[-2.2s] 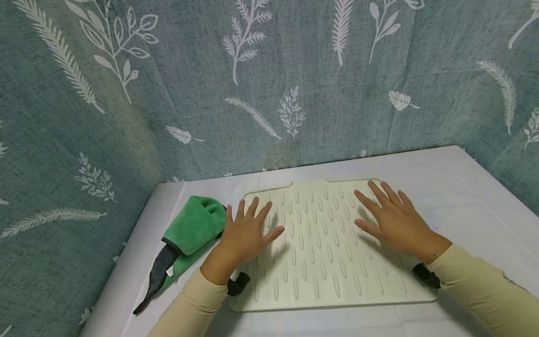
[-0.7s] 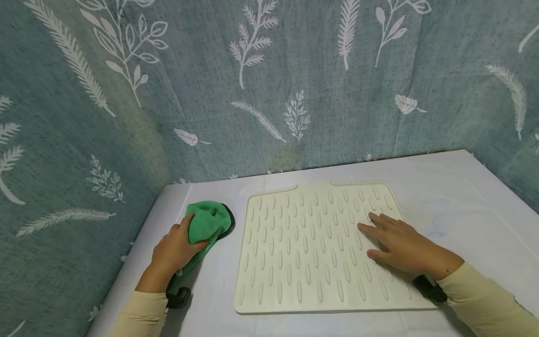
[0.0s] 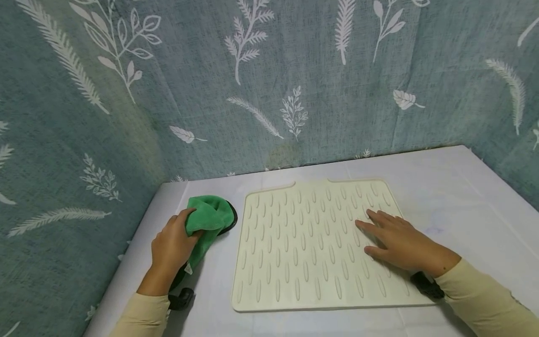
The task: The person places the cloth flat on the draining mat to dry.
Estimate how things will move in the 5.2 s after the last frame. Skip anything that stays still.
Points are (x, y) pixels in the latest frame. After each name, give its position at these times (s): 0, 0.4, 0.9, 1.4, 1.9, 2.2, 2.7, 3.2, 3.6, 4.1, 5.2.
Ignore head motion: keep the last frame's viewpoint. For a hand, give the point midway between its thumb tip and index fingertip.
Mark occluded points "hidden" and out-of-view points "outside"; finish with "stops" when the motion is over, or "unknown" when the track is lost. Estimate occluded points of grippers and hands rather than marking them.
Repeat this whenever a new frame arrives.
green cloth with dark backing and trim: (204, 229) (212, 223) (236, 220) (262, 220) (284, 220) (292, 221) (292, 225) (291, 227) (288, 228) (284, 228) (282, 227)
left hand: (193, 220) (204, 214) (229, 212) (253, 212) (275, 215) (282, 213) (285, 218) (283, 221) (272, 222) (269, 225) (267, 226)

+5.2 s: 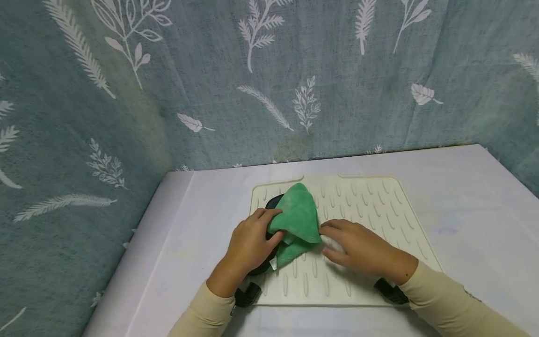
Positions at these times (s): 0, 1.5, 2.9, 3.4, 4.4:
right hand: (312, 241) (324, 258) stops

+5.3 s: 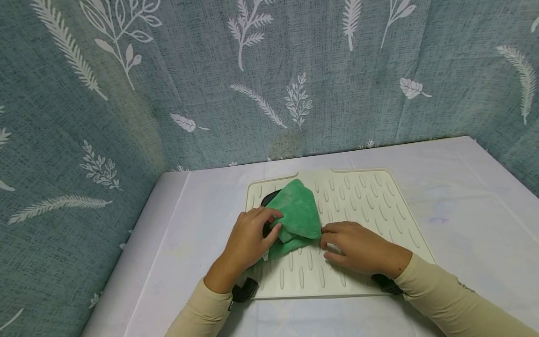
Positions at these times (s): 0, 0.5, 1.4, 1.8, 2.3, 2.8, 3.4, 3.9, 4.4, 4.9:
left hand: (275, 222) (277, 227) (273, 219) (267, 215) (265, 209) (266, 205) (275, 211) (291, 220) (298, 226) (301, 230)
right hand: (315, 252) (316, 251) (315, 251) (316, 251) (316, 250) (316, 251) (314, 237) (308, 233) (304, 232) (306, 243)

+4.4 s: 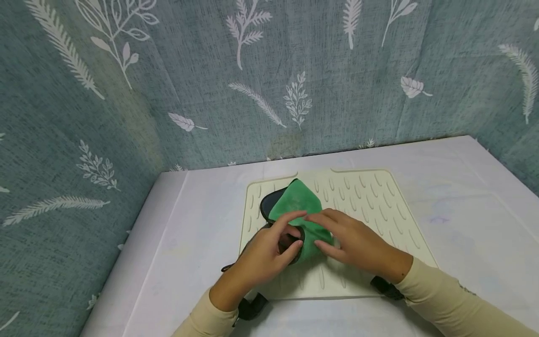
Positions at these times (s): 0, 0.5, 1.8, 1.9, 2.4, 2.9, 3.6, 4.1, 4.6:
green cloth with dark backing and trim: (296, 213) (296, 216) (296, 217) (295, 218) (299, 229) (303, 230) (323, 223) (329, 210) (330, 184)
left hand: (298, 227) (300, 231) (279, 224) (279, 223) (275, 217) (274, 218) (277, 194) (275, 199) (270, 206)
right hand: (303, 233) (306, 244) (309, 243) (311, 241) (323, 217) (338, 204) (357, 169) (357, 145) (361, 157)

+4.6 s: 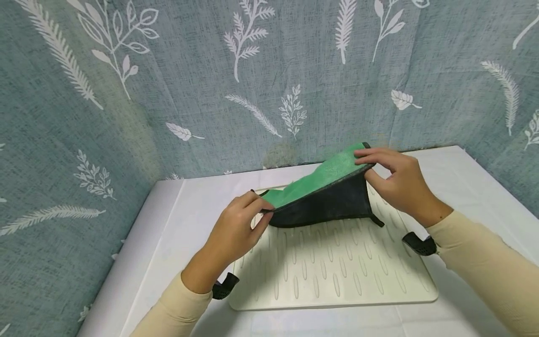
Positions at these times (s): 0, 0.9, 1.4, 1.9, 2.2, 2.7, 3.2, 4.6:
green cloth with dark backing and trim: (324, 192) (317, 233) (317, 244) stops
left hand: (266, 213) (267, 274) (267, 292) (269, 295) (268, 246) (267, 192) (274, 197) (266, 211)
right hand: (354, 166) (364, 266) (368, 282) (366, 285) (365, 241) (361, 186) (348, 195) (344, 198)

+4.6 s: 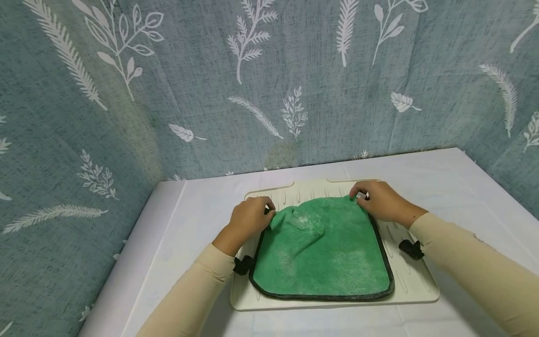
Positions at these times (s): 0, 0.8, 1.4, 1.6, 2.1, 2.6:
left hand: (267, 212) (263, 199) (263, 194) (264, 189) (264, 193) (255, 236)
right hand: (346, 199) (344, 193) (344, 184) (342, 178) (343, 186) (359, 253)

